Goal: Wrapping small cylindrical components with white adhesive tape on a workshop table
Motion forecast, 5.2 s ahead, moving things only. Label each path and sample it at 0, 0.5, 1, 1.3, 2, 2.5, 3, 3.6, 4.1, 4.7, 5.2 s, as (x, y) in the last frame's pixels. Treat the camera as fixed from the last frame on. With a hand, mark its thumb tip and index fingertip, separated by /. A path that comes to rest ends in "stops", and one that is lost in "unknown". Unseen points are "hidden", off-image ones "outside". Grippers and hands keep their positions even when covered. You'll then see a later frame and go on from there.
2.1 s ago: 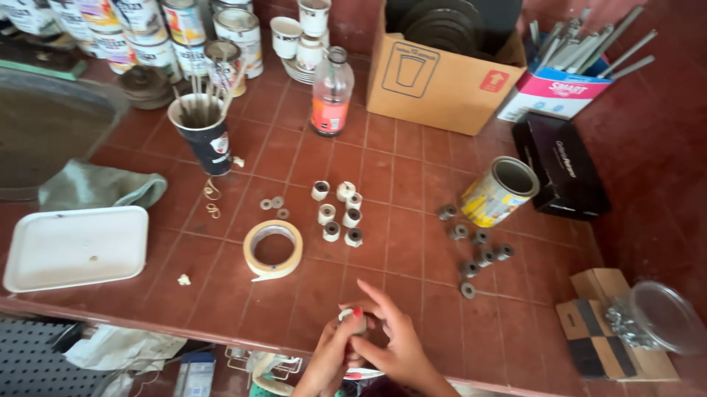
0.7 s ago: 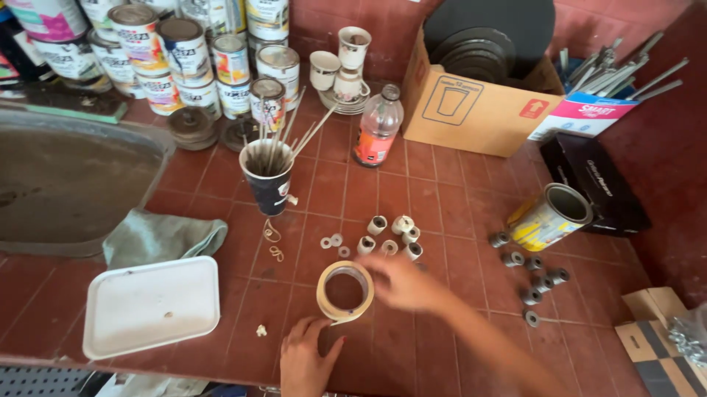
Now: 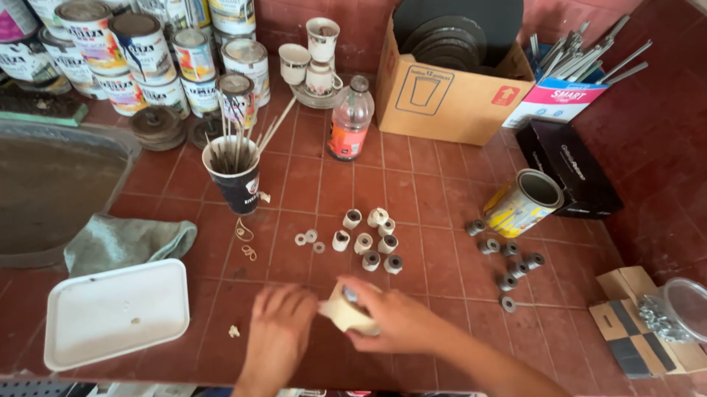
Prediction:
roll of masking tape: (353, 308) (419, 310) (441, 304) (454, 325) (446, 311) (395, 298) (357, 298) (316, 298) stops
strip of masking tape: hidden hidden hidden hidden (388, 370) (301, 281) (335, 298) (413, 275) (422, 326) (407, 335) (406, 338)
left hand: (311, 310)/(316, 303) (333, 309)/(332, 309) (419, 346)/(390, 280) (430, 341)/(411, 345) (424, 361)/(427, 376) (276, 254)/(317, 250) (356, 358)/(364, 300) (406, 374)/(395, 318) (403, 326)/(401, 317) (397, 339)/(391, 335) (397, 340)/(394, 333)
right hand: (351, 338)/(338, 278) (414, 327)/(401, 301) (437, 315)/(437, 313) (442, 342)/(458, 343) (440, 344)/(434, 348) (394, 335)/(393, 294) (360, 278)/(347, 294) (426, 291)/(425, 291) (446, 332)/(444, 328) (483, 245)/(497, 238) (479, 248)/(482, 244)

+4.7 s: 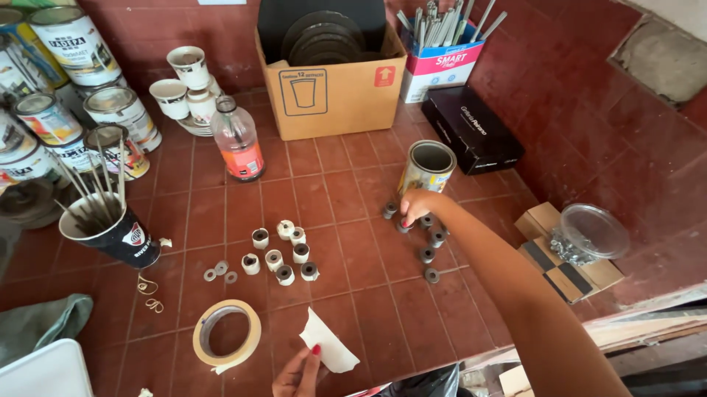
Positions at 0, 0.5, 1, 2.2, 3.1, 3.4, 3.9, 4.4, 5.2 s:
stack of metal washers: (403, 225) (404, 226) (385, 249) (351, 300) (345, 303) (343, 304) (339, 314) (320, 330) (320, 349)
strip of masking tape: (328, 343) (327, 346) (304, 340) (343, 318) (338, 317) (337, 315) (308, 306) (315, 321) (323, 351)
left hand: (316, 351)/(315, 346) (315, 352)/(316, 345) (300, 355)/(295, 349) (333, 320)/(341, 316) (329, 320)/(331, 314) (328, 320)/(331, 311) (301, 316)/(304, 305) (311, 330)/(318, 318) (333, 353)/(338, 332)
right hand: (404, 227)/(414, 217) (401, 231)/(405, 226) (384, 262)/(384, 249) (355, 314)/(351, 289) (349, 311)/(347, 291) (349, 315)/(345, 292) (340, 323)/(345, 303) (319, 336)/(325, 319) (329, 376)/(313, 332)

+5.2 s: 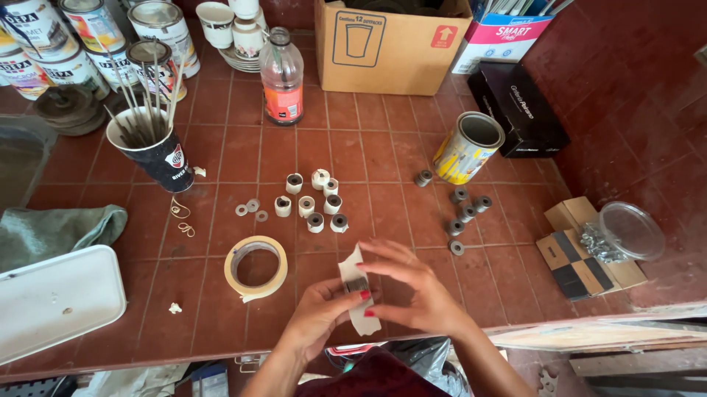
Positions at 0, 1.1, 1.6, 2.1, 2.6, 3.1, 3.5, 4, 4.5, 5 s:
stack of metal washers: (358, 288) (359, 295) (358, 289) (337, 278) (351, 278) (350, 279) (354, 282) (360, 288) (357, 294) (359, 296)
strip of masking tape: (359, 291) (357, 298) (358, 293) (339, 279) (354, 280) (350, 281) (354, 287) (358, 294) (353, 314) (352, 313)
single metal washer: hidden hidden (385, 306) (363, 333) (386, 272) (365, 280) hidden hidden hidden hidden
left hand: (364, 295)/(369, 279) (371, 304)/(371, 287) (372, 303)/(372, 282) (351, 283)/(352, 271) (368, 284)/(364, 271) (364, 288)/(360, 273) (367, 292)/(367, 278) (370, 302)/(372, 289) (370, 300)/(374, 299) (365, 295)/(371, 294)
right hand: (367, 313)/(358, 270) (355, 311)/(346, 279) (375, 287)/(352, 264) (362, 341)/(357, 322) (389, 276)/(397, 265) (365, 293)/(364, 274) (370, 294)/(367, 275) (376, 294)/(361, 275) (369, 301)/(353, 284) (370, 308)/(351, 287)

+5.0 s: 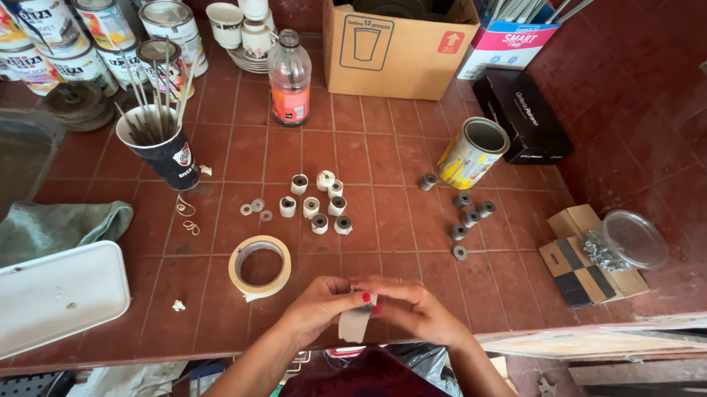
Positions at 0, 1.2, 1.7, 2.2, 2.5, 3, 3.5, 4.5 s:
stack of metal washers: (363, 298) (370, 295) (368, 286) (365, 286) (360, 289) (349, 296) (332, 288) (283, 287)
strip of masking tape: (357, 314) (370, 304) (368, 292) (365, 289) (360, 291) (349, 296) (332, 288) (283, 287)
left hand: (370, 297)/(375, 296) (368, 271)/(376, 287) (372, 279)/(376, 274) (371, 276)/(378, 270) (367, 275)/(376, 270) (364, 318)/(362, 284) (352, 305)/(353, 283) (281, 266)/(293, 261)
right hand: (375, 310)/(357, 288) (367, 294)/(360, 282) (377, 286)/(368, 250) (372, 295)/(368, 292) (367, 294)/(365, 288) (354, 305)/(358, 301) (343, 293)/(350, 286) (275, 290)/(268, 269)

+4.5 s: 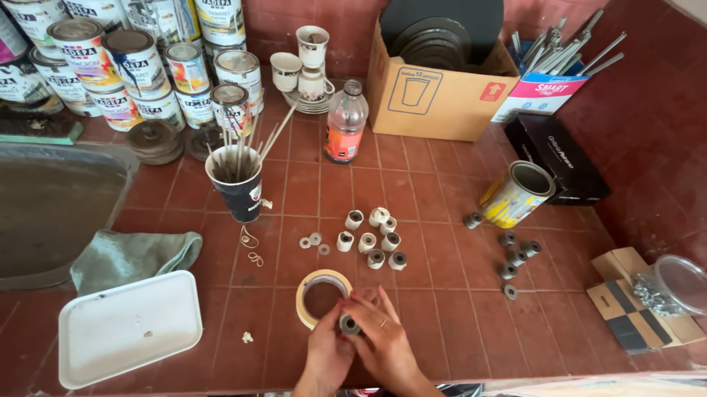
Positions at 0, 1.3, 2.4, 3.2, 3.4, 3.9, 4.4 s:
roll of masking tape: (324, 299) (322, 299) (450, 321) (511, 322) (512, 327) (499, 336) (467, 295)
stack of metal washers: (349, 324) (351, 260) stops
strip of masking tape: (349, 324) (351, 262) stops
left hand: (342, 302)/(352, 297) (322, 333)/(305, 327) (406, 319)/(403, 322) (460, 328)/(427, 280) (476, 342)/(467, 338) (478, 344)/(478, 338) (446, 283)/(465, 287)
right hand: (348, 328)/(344, 307) (321, 292)/(338, 285) (454, 346)/(446, 293) (509, 327)/(507, 329) (501, 343)/(498, 338) (494, 334)/(490, 338) (457, 319)/(461, 279)

